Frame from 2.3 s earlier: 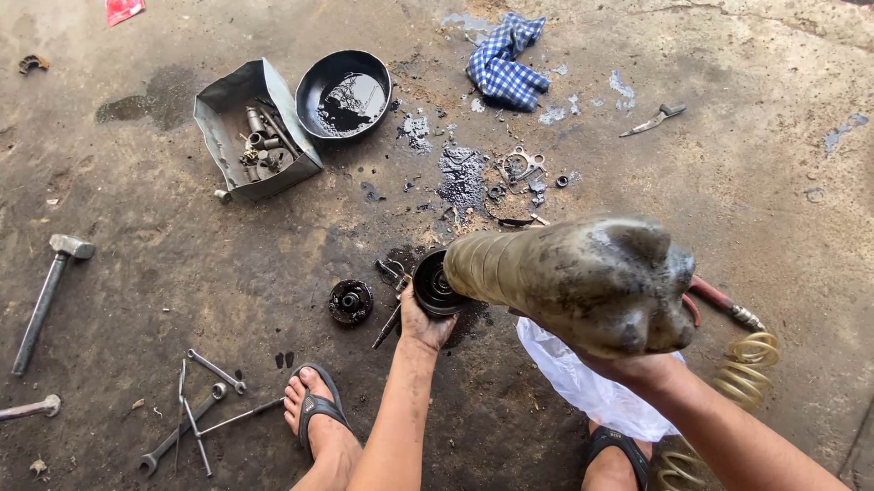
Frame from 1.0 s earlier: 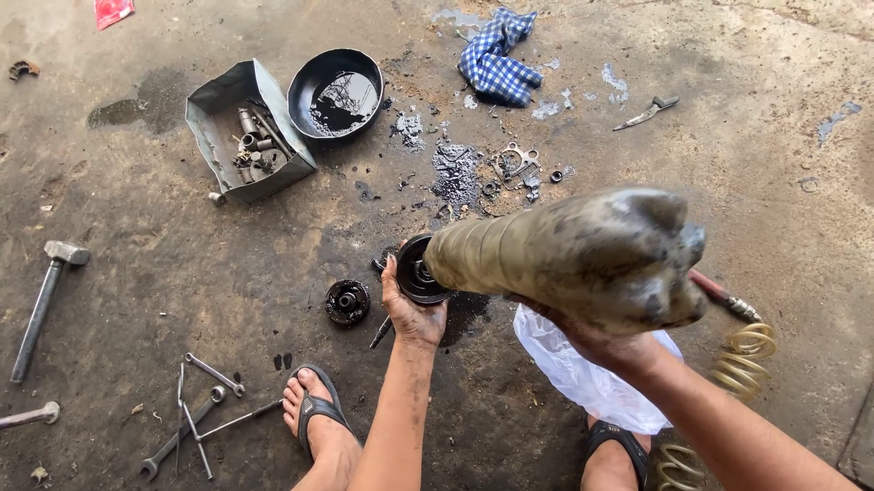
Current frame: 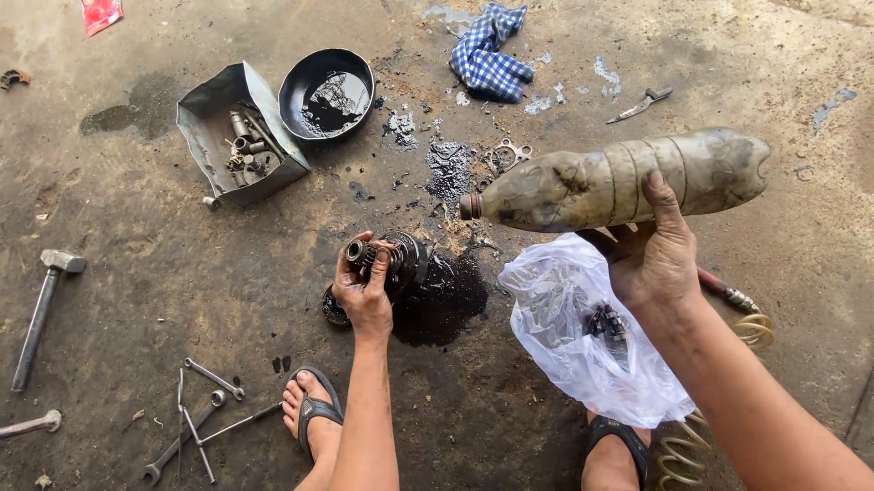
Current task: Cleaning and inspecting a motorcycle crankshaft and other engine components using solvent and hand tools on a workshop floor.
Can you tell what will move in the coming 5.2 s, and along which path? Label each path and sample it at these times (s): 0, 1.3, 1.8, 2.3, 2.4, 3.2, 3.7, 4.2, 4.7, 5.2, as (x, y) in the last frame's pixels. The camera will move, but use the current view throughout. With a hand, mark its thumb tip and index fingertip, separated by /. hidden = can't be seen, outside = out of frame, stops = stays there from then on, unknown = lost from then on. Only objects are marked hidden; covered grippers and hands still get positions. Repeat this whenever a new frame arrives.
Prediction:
dirty plastic solvent bottle: (617, 183) (575, 251) (547, 255) (596, 230) (591, 236) (565, 252) (559, 244) (553, 253) (624, 158) (682, 216)
black clutch drum with geared shaft: (388, 263) (412, 276) (408, 276) (398, 268) (397, 269) (412, 264) (420, 263) (396, 270) (393, 262) (368, 261)
left hand: (386, 247)/(371, 234) (378, 258)/(392, 245) (378, 258)/(391, 245) (367, 257)/(378, 244) (368, 257)/(376, 245) (445, 271)/(432, 254) (436, 263)/(422, 250) (417, 257)/(400, 257) (398, 253)/(379, 240) (327, 256)/(341, 244)
right hand: (648, 177)/(647, 179) (572, 247)/(554, 228) (598, 239)/(560, 220) (545, 281)/(532, 231) (544, 275)/(533, 224) (584, 232)/(591, 200) (593, 253)/(608, 224) (546, 206)/(590, 161) (589, 167)/(628, 150) (696, 197)/(672, 196)

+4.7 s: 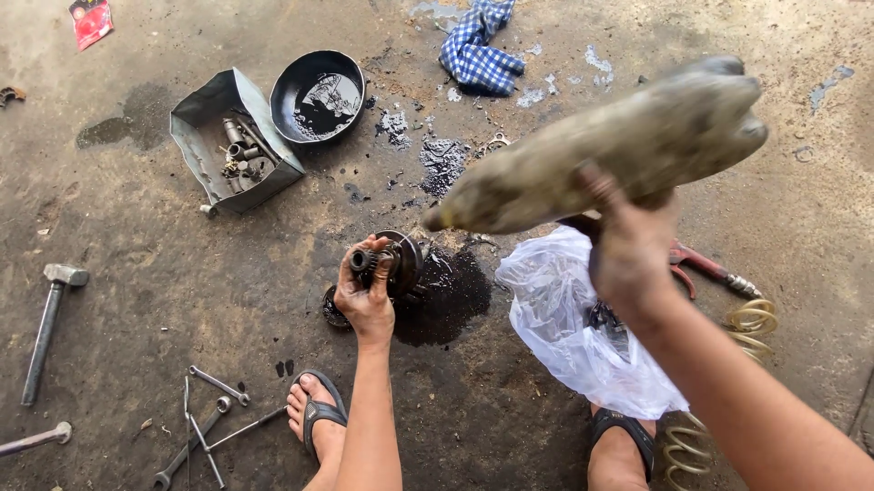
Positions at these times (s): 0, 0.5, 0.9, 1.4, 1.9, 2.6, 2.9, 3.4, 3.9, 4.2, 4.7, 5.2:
dirty plastic solvent bottle: (601, 150) (675, 206) (687, 189) (722, 190) stops
black clutch drum with geared shaft: (386, 263) (363, 263) (380, 270) (378, 278) (379, 267) (390, 192) (403, 158) (417, 168) (417, 179) (419, 182) (412, 178) (431, 186)
red air blow gun with coiled hose: (696, 265) (696, 265) (696, 265) (696, 265) (671, 291) (572, 430) (527, 324) (518, 322) (502, 338) (494, 333) (493, 329) (523, 314)
left hand: (391, 254)/(371, 242) (322, 259)/(336, 247) (342, 262)/(352, 251) (349, 267)/(359, 254) (354, 259)/(367, 246) (373, 176)/(374, 174) (390, 168)/(400, 134) (407, 176)/(424, 149) (433, 173)/(417, 159) (438, 182)/(423, 165) (438, 192)/(442, 181) (454, 206)/(460, 196)
right hand: (574, 160)/(615, 142) (690, 186)/(666, 186) (698, 176)/(674, 175) (725, 233)/(746, 249) (683, 310)/(696, 308) (542, 359)/(550, 363) (490, 301)/(505, 315) (493, 296)/(504, 305) (492, 304)/(503, 303) (485, 304)/(502, 310) (485, 299)/(503, 302) (503, 283)/(521, 289)

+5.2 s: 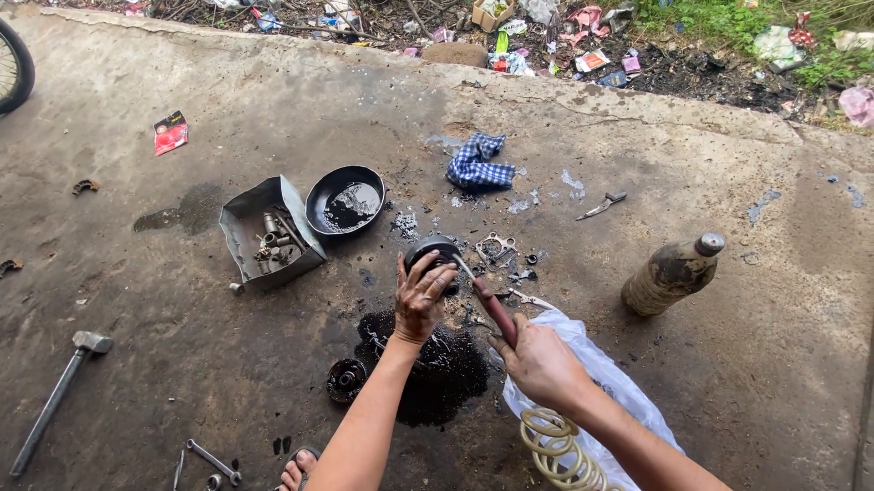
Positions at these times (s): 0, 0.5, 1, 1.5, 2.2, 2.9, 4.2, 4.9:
dirty plastic solvent bottle: (672, 276) (672, 276) (672, 276) (672, 276) (672, 276) (672, 276) (672, 276) (635, 238)
black clutch drum with geared shaft: (433, 262) (407, 258) (409, 259) (419, 265) (407, 280) (394, 303) (397, 328) (402, 338)
red air blow gun with coiled hose: (496, 311) (474, 350) (489, 316) (488, 308) (504, 322) (450, 384) hidden (651, 295)
left hand: (451, 281)/(456, 271) (413, 242)/(391, 252) (383, 242)/(386, 262) (395, 242)/(401, 260) (383, 258)/(396, 274) (364, 298)/(382, 302) (375, 312)/(389, 306) (368, 337)/(378, 330)
right hand: (491, 339)/(507, 346) (477, 371)/(491, 380) (482, 345)/(490, 358) (481, 344)/(491, 351) (504, 353)/(509, 368) (468, 409)/(485, 422) unknown

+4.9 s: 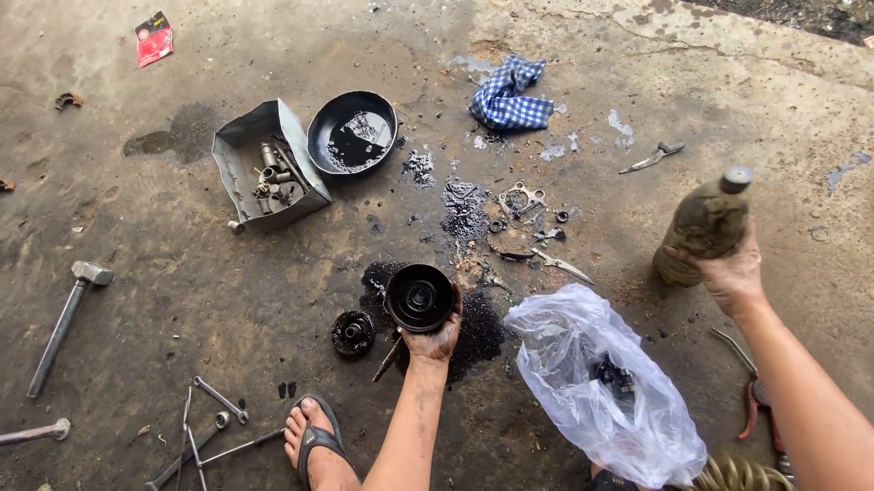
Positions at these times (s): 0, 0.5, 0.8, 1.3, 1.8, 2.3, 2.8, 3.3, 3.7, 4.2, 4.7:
dirty plastic solvent bottle: (703, 229) (544, 274) (597, 311) (574, 314) (579, 327) (571, 322) (588, 312) (608, 332) (607, 338) (612, 345) (599, 341)
left hand: (383, 295)/(395, 287) (388, 302)/(398, 293) (392, 302)/(401, 292) (396, 300)/(405, 290) (401, 292)/(409, 282) (403, 285)/(410, 276) (404, 284)/(409, 274) (401, 281)/(406, 271) (394, 277)/(398, 264) (390, 284)/(393, 270) (387, 283)/(380, 255)
right hand: (674, 249)/(722, 199) (571, 318)/(567, 254) (593, 319)/(541, 268) (545, 298)/(523, 255) (542, 308)/(528, 261) (541, 310)/(519, 262) (562, 320)/(556, 256) (585, 322)/(554, 266) (580, 326)/(547, 272) (576, 335)/(552, 284) (574, 333)/(543, 285)

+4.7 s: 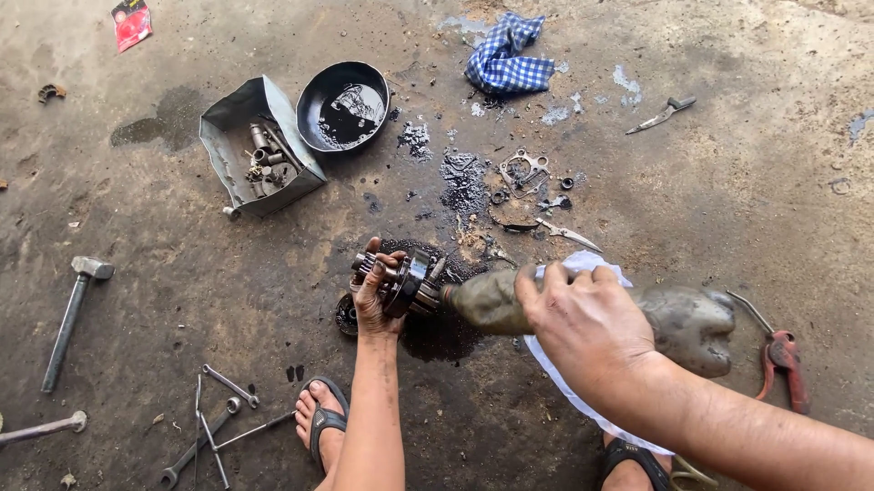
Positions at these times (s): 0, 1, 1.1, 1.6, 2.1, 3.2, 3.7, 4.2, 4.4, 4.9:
dirty plastic solvent bottle: (590, 316) (607, 327) (608, 323) (591, 307) (616, 327) (607, 307) (607, 326) (590, 321) (611, 314) (613, 321)
black clutch drum with geared shaft: (400, 281) (397, 278) (393, 277) (403, 283) (395, 273) (421, 270) (423, 270) (429, 269) (428, 268) (437, 285)
left hand: (379, 266)/(372, 238) (354, 268)/(375, 250) (350, 269)/(371, 251) (361, 271)/(383, 252) (371, 264)/(369, 247) (448, 284)/(449, 272) (445, 278)/(453, 265) (457, 286)/(467, 276) (446, 277)/(453, 264) (448, 275)/(420, 271)
right hand: (569, 308)/(535, 260) (575, 318)/(553, 285) (576, 313)/(552, 280) (562, 300)/(542, 272) (586, 312)/(562, 263) (576, 292)/(556, 272) (576, 306)/(556, 274) (556, 304)/(551, 278) (573, 296)/(555, 270) (580, 305)/(562, 281)

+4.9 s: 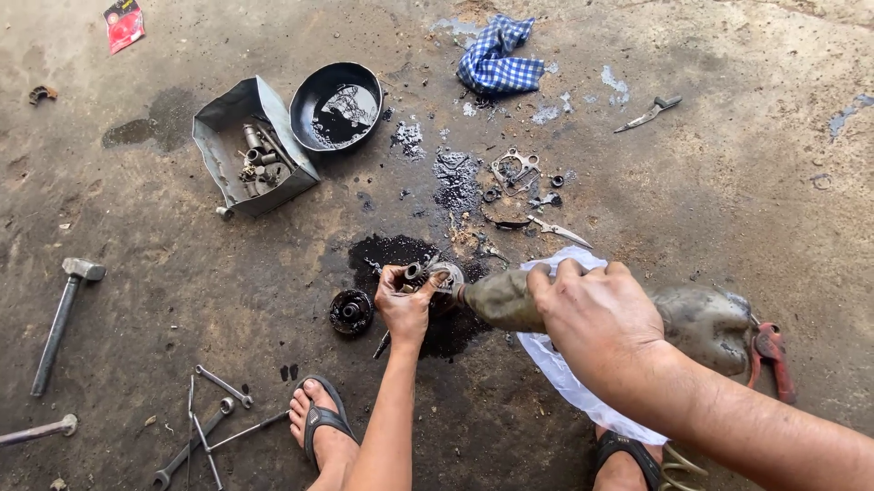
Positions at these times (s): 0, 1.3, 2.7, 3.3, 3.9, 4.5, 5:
dirty plastic solvent bottle: (608, 316) (743, 258) (723, 277) stops
black clutch drum with geared shaft: (433, 284) (392, 268) (415, 230) (429, 229) (431, 225) (438, 224) (440, 229)
red air blow gun with coiled hose: (770, 355) (770, 355) (510, 347) (490, 352) (501, 348) (526, 312) (523, 315)
left hand: (444, 275)/(416, 270) (365, 264)/(369, 249) (425, 226)/(412, 210) (438, 225)/(416, 207) (453, 244)/(455, 220) (468, 249)/(477, 246) (466, 244)/(463, 237)
right hand: (575, 301)/(558, 277) (720, 286)/(773, 245) (505, 362)/(532, 364) (494, 357)/(512, 351) (500, 356)/(531, 360) (515, 321)/(535, 332) (515, 320)/(539, 337)

